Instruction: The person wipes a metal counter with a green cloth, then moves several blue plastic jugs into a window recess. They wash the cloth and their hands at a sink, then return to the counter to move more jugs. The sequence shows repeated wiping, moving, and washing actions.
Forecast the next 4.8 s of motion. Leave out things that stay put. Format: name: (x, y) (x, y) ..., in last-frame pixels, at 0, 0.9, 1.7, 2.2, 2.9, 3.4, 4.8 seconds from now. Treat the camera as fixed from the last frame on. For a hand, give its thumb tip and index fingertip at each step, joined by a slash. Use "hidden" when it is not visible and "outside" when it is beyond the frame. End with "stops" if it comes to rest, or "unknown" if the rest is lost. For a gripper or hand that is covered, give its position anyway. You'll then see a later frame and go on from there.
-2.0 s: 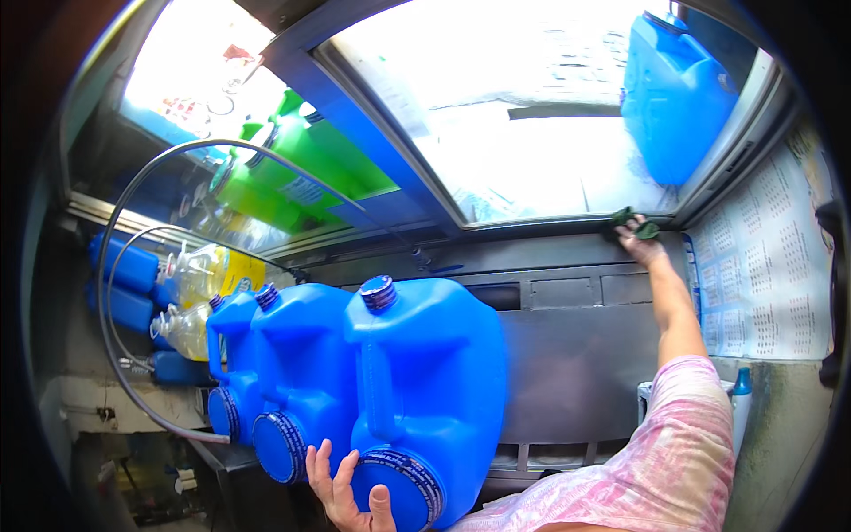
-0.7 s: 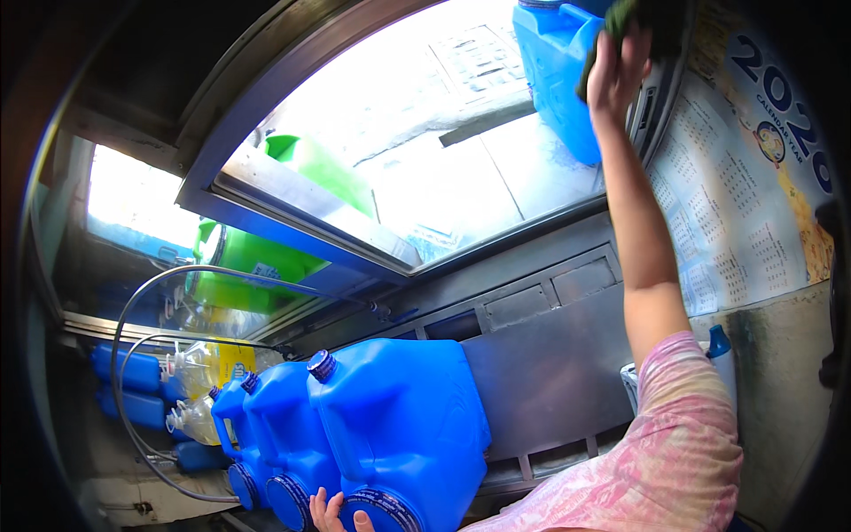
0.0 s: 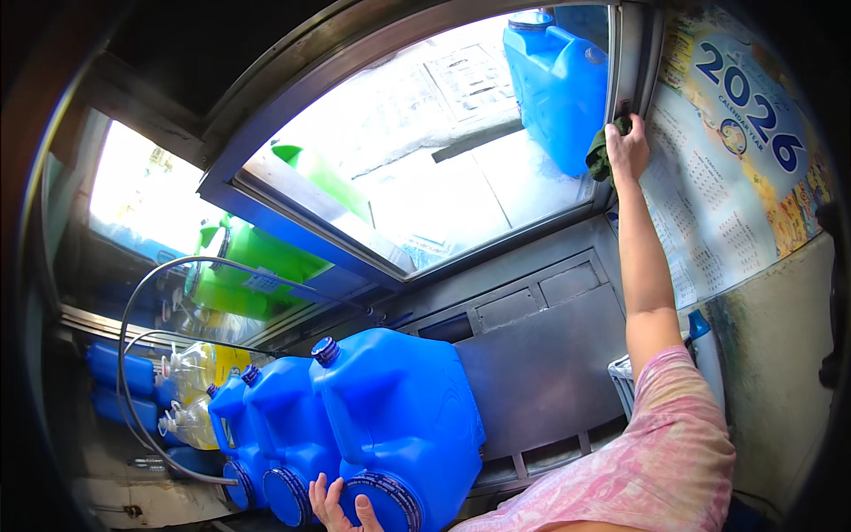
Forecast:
green cloth: (604, 152) (519, 197) (485, 256) (547, 197) (548, 182) (441, 203) (483, 235)
metal-framed sliding window pane: (432, 146) (366, 180) (286, 238) stops
right hand: (614, 125)/(633, 115) (525, 177)/(547, 147) (507, 241)/(493, 229) (544, 196)/(548, 182) (539, 184)/(547, 172) (451, 215)/(443, 204) (491, 287)/(489, 284)

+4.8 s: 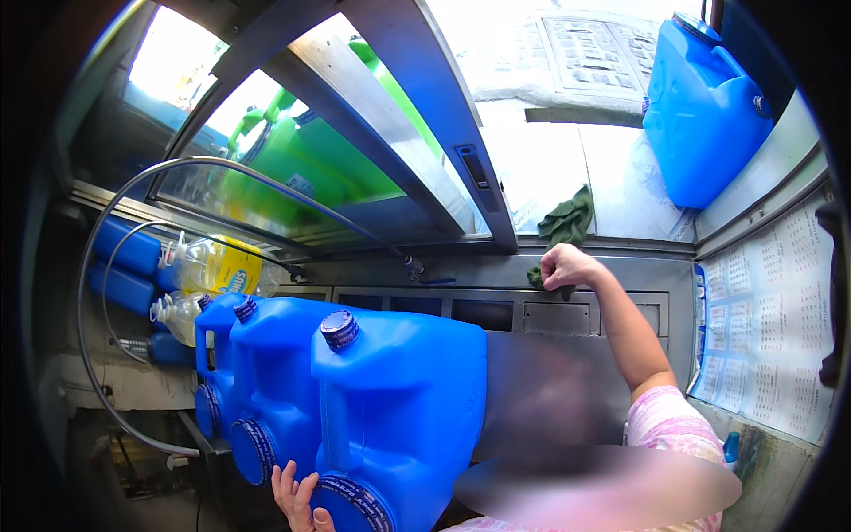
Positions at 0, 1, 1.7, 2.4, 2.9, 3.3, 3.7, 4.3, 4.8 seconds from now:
green cloth: (565, 226) (521, 177) (680, 235) (523, 462) (583, 409) (687, 267) (525, 283) (642, 378) (512, 329)
left hand: (320, 509)/(316, 479) (316, 508)/(311, 477) (315, 500)/(314, 474) (311, 488)/(313, 461) (313, 489)/(312, 464) (311, 498)/(312, 474) (307, 494)/(310, 469) (311, 489)/(313, 461) (309, 486)/(311, 459)
right hand: (551, 287)/(551, 282) (519, 200)/(521, 196) (663, 256)/(664, 255) (528, 443)/(528, 434) (550, 409)/(570, 393) (659, 277)/(673, 263) (520, 319)/(511, 303) (628, 369)/(647, 339) (512, 347)/(500, 320)

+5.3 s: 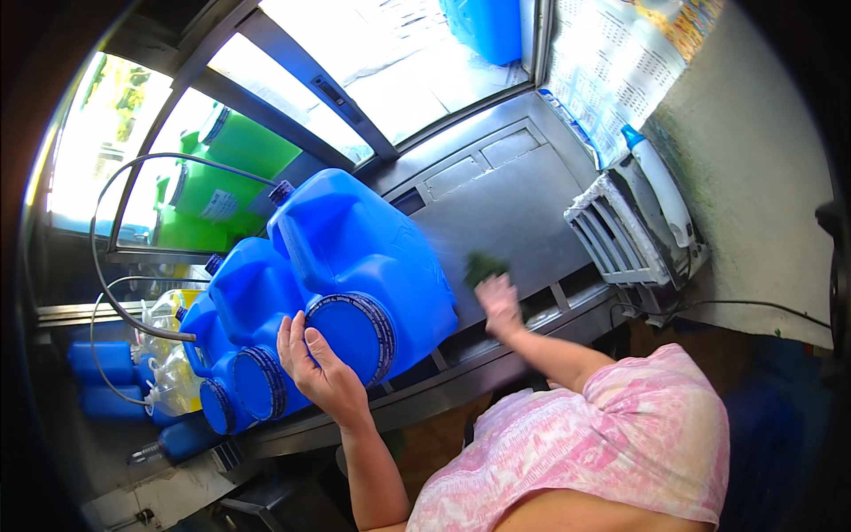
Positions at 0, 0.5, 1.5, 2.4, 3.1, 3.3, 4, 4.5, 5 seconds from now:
green cloth: (484, 270) (577, 262) (486, 353) (531, 319) (488, 251) (488, 251) (488, 251) (488, 251) (490, 244)
metal-framed sliding window pane: (233, 149) (233, 149) (233, 149) (233, 149) (217, 148) (237, 140) (342, 60) (371, 53) (359, 59)
left hand: (307, 331)/(300, 315) (310, 325)/(301, 311) (307, 325)/(297, 310) (317, 325)/(302, 311) (339, 335)/(312, 326) (341, 335)/(303, 328) (356, 335)/(304, 324) (400, 361)/(311, 310) (392, 363)/(309, 313)
right hand: (494, 308)/(484, 286) (582, 281)/(577, 260) (479, 396)/(463, 394) (538, 278)/(530, 274) (297, 96)/(318, 65) (307, 77)/(329, 55) outside outside (494, 296)/(486, 271)

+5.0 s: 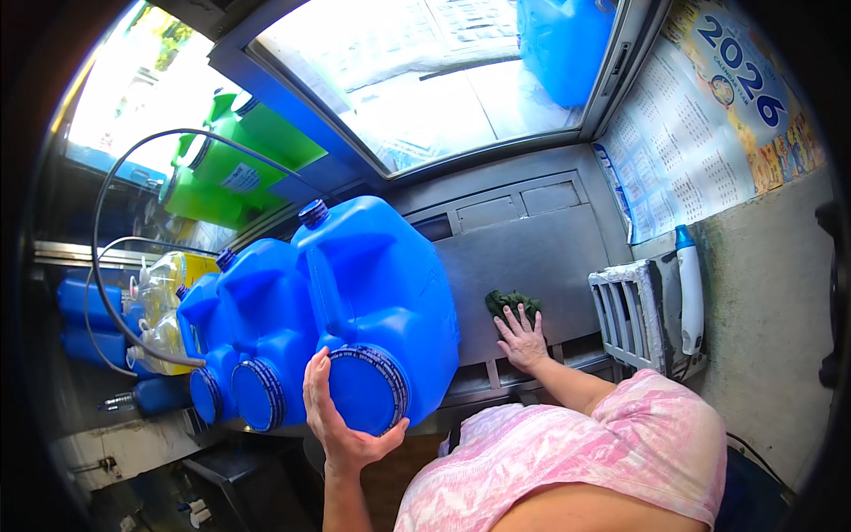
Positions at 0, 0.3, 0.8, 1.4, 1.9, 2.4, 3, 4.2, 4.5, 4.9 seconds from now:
green cloth: (512, 306) (588, 214) (481, 322) (494, 402) (600, 363) hidden hidden hidden hidden (584, 374)
metal-framed sliding window pane: (425, 66) (425, 66) (425, 66) (425, 66) (425, 66) (425, 66) (425, 66) (291, 120) (243, 153) (248, 140)
blue plastic jug: (375, 309) (375, 309) (375, 309) (375, 309) (375, 309) (379, 299) (401, 301) (409, 299) stops
left hand: (399, 415)/(328, 360) (400, 419)/(336, 366) (397, 411)/(343, 363) (395, 400)/(346, 357) (395, 399)/(349, 358) (427, 425)/(327, 409) (420, 418)/(384, 382) (423, 417)/(377, 384) (428, 415)/(376, 377) (440, 422)/(382, 378)
right hand: (498, 340)/(496, 314) (568, 224)/(582, 212) (489, 347)/(473, 333) (513, 418)/(490, 413) (571, 375)/(593, 353) (424, 207)/(422, 202) (481, 133)/(474, 132) (407, 66)/(437, 40) (347, 97)/(368, 66) (408, 162)/(415, 183)

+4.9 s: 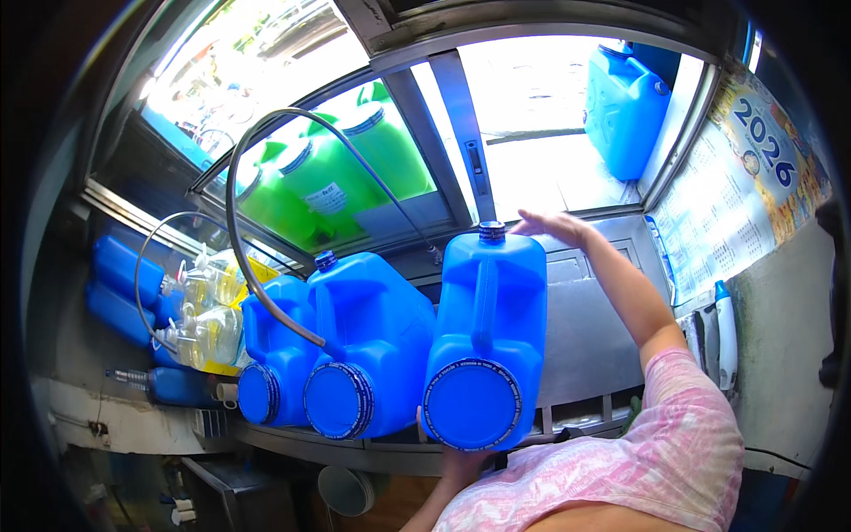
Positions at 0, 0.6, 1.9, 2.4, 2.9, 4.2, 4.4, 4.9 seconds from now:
blue plastic jug: (487, 335) (538, 319) (529, 163) (491, 143) stops
blue plastic jug: (366, 343) (366, 343) (366, 343) (366, 343) (366, 343) (389, 351) (429, 352) (529, 306)
left hand: (507, 453)/(453, 409) (527, 426)/(486, 379) (541, 337)/(524, 316) (530, 378)/(522, 365) (475, 426)/(465, 418) (392, 435)/(374, 403) (402, 430)/(390, 387) (518, 394)/(486, 357)
right hand: (517, 211)/(510, 233) (614, 331)/(617, 305) (554, 215)/(575, 192) (498, 175)/(529, 158) (494, 171)/(526, 154) (433, 317)/(443, 260) (489, 334)/(517, 279) (587, 359)/(605, 330)

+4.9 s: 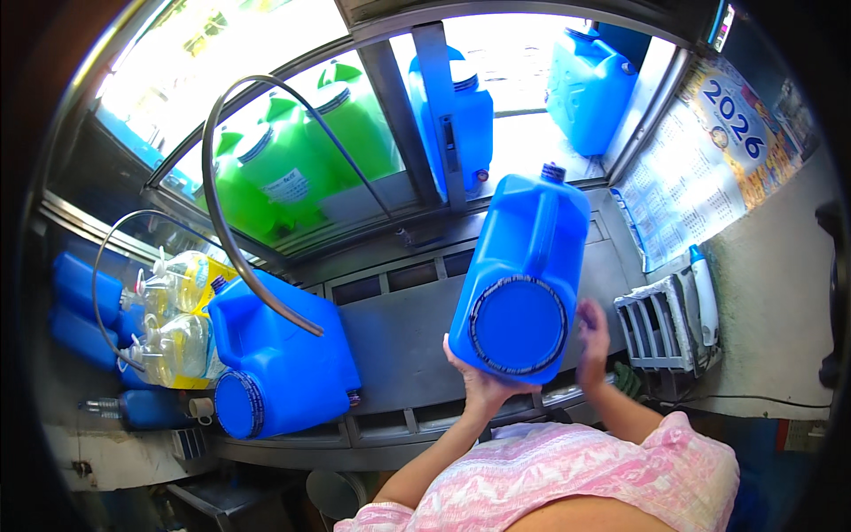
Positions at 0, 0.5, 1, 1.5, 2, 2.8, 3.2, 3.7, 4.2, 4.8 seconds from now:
blue plastic jug: (521, 277) (563, 205) (546, 133) (529, 106) stops
blue plastic jug: (279, 356) (279, 356) (279, 356) (279, 356) (279, 356) (270, 353) (287, 354) (339, 348) (493, 311) (606, 238)
left hand: (516, 368)/(471, 336) (594, 290)/(513, 264) (513, 306)/(495, 298) (443, 383)/(430, 382) (376, 437)/(372, 439) (241, 424)/(241, 397) (304, 440)/(302, 418) (307, 400)/(319, 376) (403, 334)/(426, 323) (585, 333)/(535, 274)
right hand: (575, 327)/(588, 298) (549, 284)/(589, 271) (538, 201)/(582, 166) (523, 153)/(564, 126) (522, 142)/(563, 120) (272, 318)/(256, 263) (257, 316)/(239, 286) (355, 300)/(359, 243) (551, 293)/(587, 250) (624, 200)/(629, 166)

